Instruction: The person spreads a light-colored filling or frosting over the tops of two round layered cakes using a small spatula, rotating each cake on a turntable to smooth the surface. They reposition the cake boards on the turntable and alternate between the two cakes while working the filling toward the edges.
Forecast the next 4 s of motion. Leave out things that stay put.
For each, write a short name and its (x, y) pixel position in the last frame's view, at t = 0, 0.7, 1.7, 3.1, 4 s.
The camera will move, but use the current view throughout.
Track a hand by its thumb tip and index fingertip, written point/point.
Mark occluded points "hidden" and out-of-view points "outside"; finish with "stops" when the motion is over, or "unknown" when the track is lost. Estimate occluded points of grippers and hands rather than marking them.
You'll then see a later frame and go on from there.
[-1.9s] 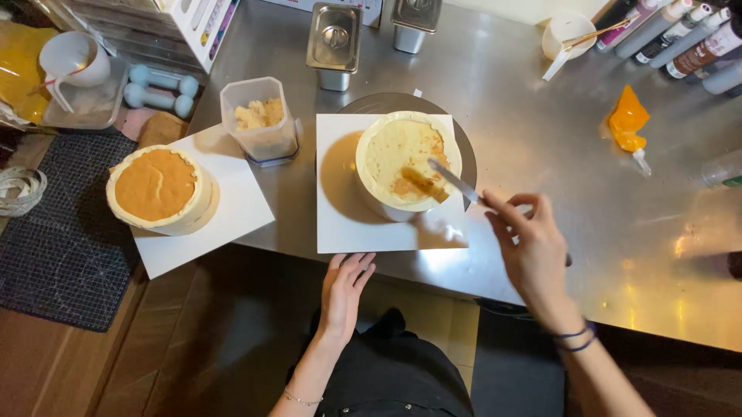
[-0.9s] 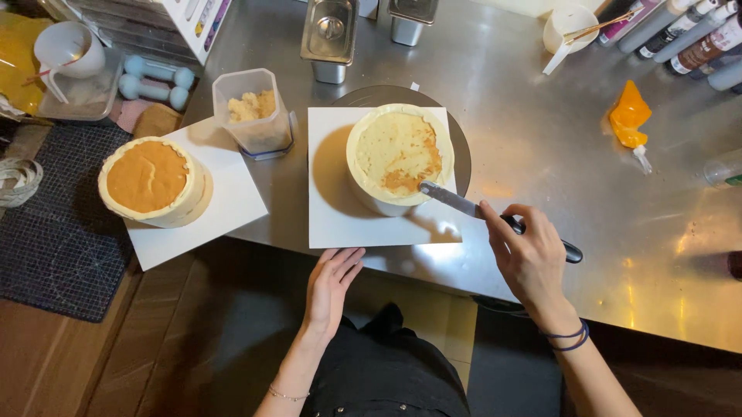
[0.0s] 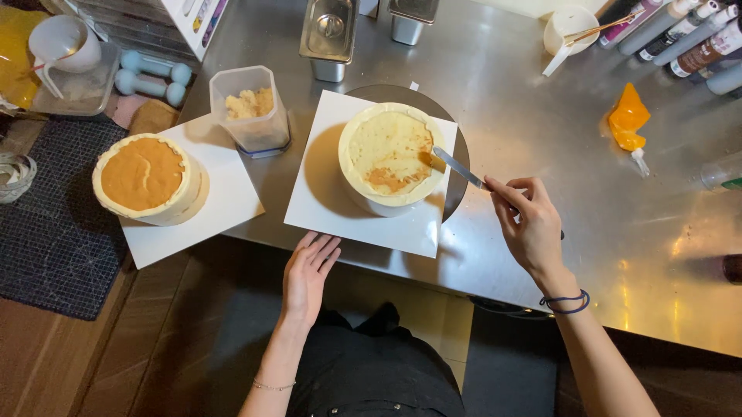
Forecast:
offset spatula with black handle: (489, 189) (485, 200) (487, 211) (467, 206) (493, 208)
cream-topped cake on white square board: (388, 162) (393, 163) (407, 156) (408, 139) (403, 130)
left hand: (309, 246)/(318, 227) (314, 258)/(321, 244) (298, 227)/(288, 211) (368, 263)/(374, 247) (348, 243)/(353, 229)
right hand: (493, 197)/(488, 179) (492, 207)/(484, 189) (491, 221)/(486, 203) (465, 223)/(460, 204) (495, 215)/(492, 195)

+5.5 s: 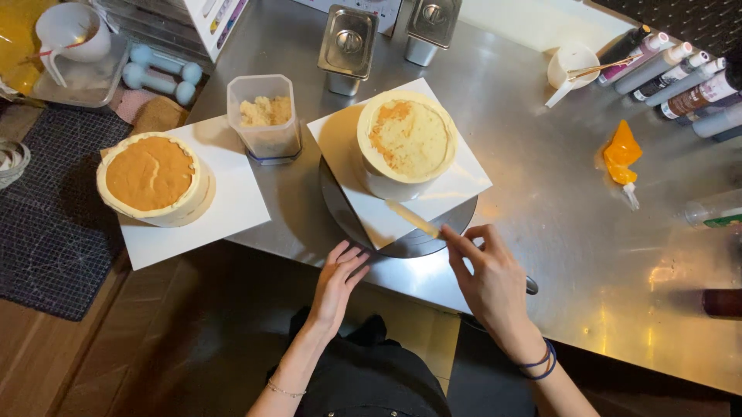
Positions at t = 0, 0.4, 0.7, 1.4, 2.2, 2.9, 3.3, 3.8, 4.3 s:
offset spatula with black handle: (450, 239) (481, 216) (406, 308) (581, 182) (400, 71) (516, 253) (501, 265) (572, 329) (653, 410)
cream-topped cake on white square board: (403, 148) (397, 154) (395, 149) (409, 155) (410, 153) (424, 172) (442, 190) (505, 248) (650, 301)
left hand: (351, 260)/(350, 242) (379, 262)/(385, 254) (359, 258)/(365, 247) (342, 249)/(329, 232) (334, 237)/(338, 228) (342, 216)/(338, 200) (355, 240)/(347, 227) (459, 314)/(444, 284) (575, 297)/(577, 290)
right hand: (457, 243)/(452, 225) (482, 222)/(481, 206) (429, 321)/(409, 300) (591, 198)/(580, 193) (395, 78)/(407, 73) (485, 250)/(494, 252) (480, 268)/(480, 272) (553, 337)/(546, 309) (629, 382)/(640, 377)

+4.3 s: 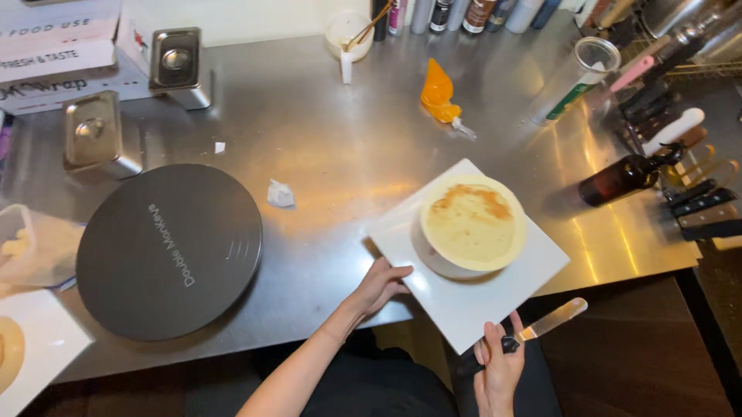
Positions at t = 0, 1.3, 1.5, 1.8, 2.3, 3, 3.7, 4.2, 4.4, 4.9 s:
offset spatula with black handle: (521, 337) (155, 327) (44, 351) (62, 347) (78, 380) (280, 289) (294, 254) (196, 281) (199, 261) (205, 265)
cream-topped cake on white square board: (470, 234) (435, 231) stops
brown-topped cake on white square board: (12, 353) (12, 353) outside outside outside (205, 257) (210, 216) (207, 208) (200, 207) (182, 215)
left hand: (407, 266)/(413, 254) outside outside outside outside (67, 352)/(108, 353) (64, 302)/(96, 304) (74, 305)/(100, 303) (69, 312)/(99, 310) (77, 335)/(109, 325)
right hand: (486, 324)/(506, 306) (137, 348)/(129, 344) (28, 368)/(37, 362) (46, 362)/(58, 354) (41, 410)/(56, 385) (254, 296)/(260, 280) (286, 267)/(286, 251) (205, 289)/(183, 260) (210, 276)/(191, 253) (221, 276)/(197, 265)

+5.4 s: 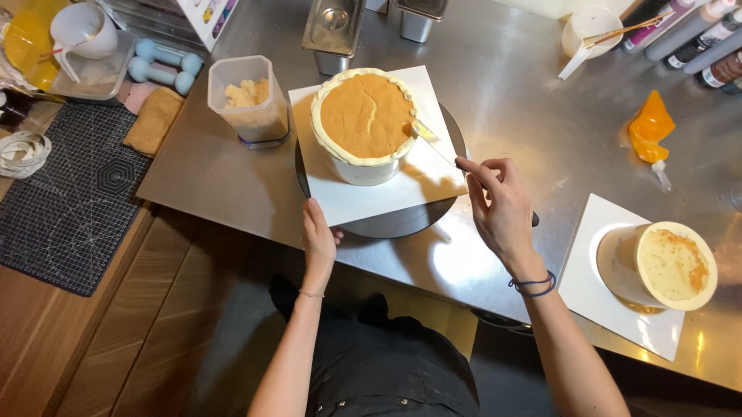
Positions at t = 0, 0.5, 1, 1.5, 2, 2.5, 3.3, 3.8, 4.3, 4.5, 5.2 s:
offset spatula with black handle: (461, 167) (443, 214) (467, 190) (421, 198) (464, 168) (455, 187) (452, 202) (435, 231) (465, 201) (459, 216) (466, 218)
brown-topped cake on white square board: (366, 129) (366, 130) (364, 137) (363, 143) (365, 141) (367, 141) (375, 147) (374, 148) (381, 151) (382, 153) (393, 154)
left hand: (310, 201)/(328, 209) (324, 210)/(343, 218) (344, 223)/(361, 229) (376, 231)/(384, 241) (375, 231)/(383, 242) (376, 230)/(386, 241) (330, 239)/(329, 221) (271, 232)/(282, 212) (300, 251)/(306, 229) (314, 259)/(320, 237) (345, 254)/(351, 233)
right hand: (469, 179)/(459, 162) (452, 229)/(437, 210) (474, 190)/(460, 189) (427, 193)/(415, 191) (469, 183)/(460, 163) (461, 201)/(448, 179) (458, 218)/(447, 194) (444, 248)/(424, 225) (470, 217)/(459, 195) (467, 231)/(453, 207) (473, 235)/(467, 207)

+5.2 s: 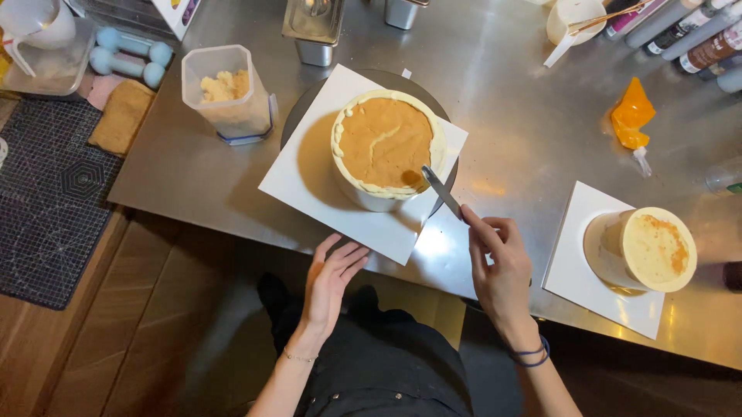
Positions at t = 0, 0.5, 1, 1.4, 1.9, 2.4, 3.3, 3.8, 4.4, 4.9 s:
offset spatula with black handle: (464, 218) (465, 239) (474, 245) (565, 173) (493, 114) (482, 115) (500, 162) (483, 207) (488, 183) (454, 225)
brown-topped cake on white square board: (384, 151) (385, 150) (389, 151) (394, 150) (400, 148) (400, 144) (395, 142) (392, 142) (397, 135) (389, 129)
left hand: (338, 255)/(342, 233) (353, 264)/(357, 238) (298, 248)/(297, 218) (321, 260)/(324, 230) (343, 267)/(346, 238) (352, 268)/(356, 237) (346, 260)/(350, 231) (345, 259)/(347, 230) (339, 246)/(339, 220) (352, 257)/(356, 231)
right hand: (471, 235)/(464, 207) (473, 257)/(463, 229) (479, 258)/(472, 252) (538, 180)/(551, 182) (488, 133)/(502, 142) (477, 139)/(491, 145) (510, 178)/(489, 152) (499, 227)/(478, 198) (494, 198)/(482, 173) (465, 238)/(447, 212)

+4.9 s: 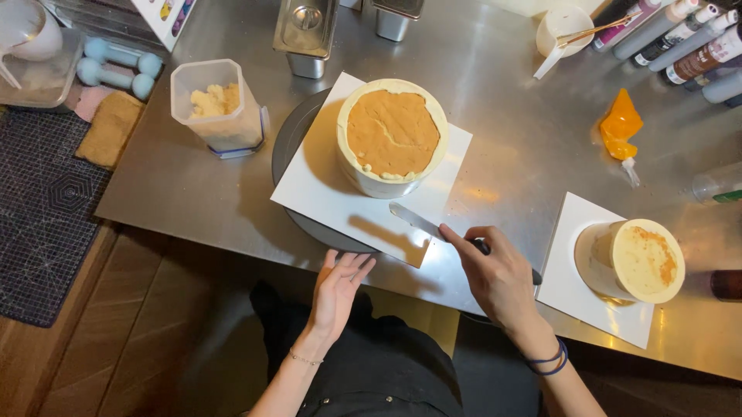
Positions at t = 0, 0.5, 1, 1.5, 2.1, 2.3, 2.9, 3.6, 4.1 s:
offset spatula with black handle: (454, 237) (469, 201) (404, 240) (440, 207) (379, 234) (427, 200) (488, 185) (492, 184) (451, 214)
brown-topped cake on white square board: (388, 141) (392, 134) (387, 133) (386, 132) (376, 129) (375, 129) (387, 135) (394, 138) (390, 131)
left hand: (352, 269)/(355, 243) (324, 253)/(321, 224) (342, 267)/(343, 241) (329, 258)/(329, 229) (335, 266)/(330, 233) (319, 259)/(312, 229) (289, 246)/(278, 216) (293, 245)/(286, 215) (326, 264)/(318, 237)
right hand: (466, 250)/(447, 225) (474, 215)/(462, 188) (421, 255)/(401, 226) (446, 226)/(436, 195) (395, 253)/(376, 218) (431, 227)/(418, 197) (491, 201)/(475, 174) (498, 198)/(486, 175) (457, 241)/(439, 213)

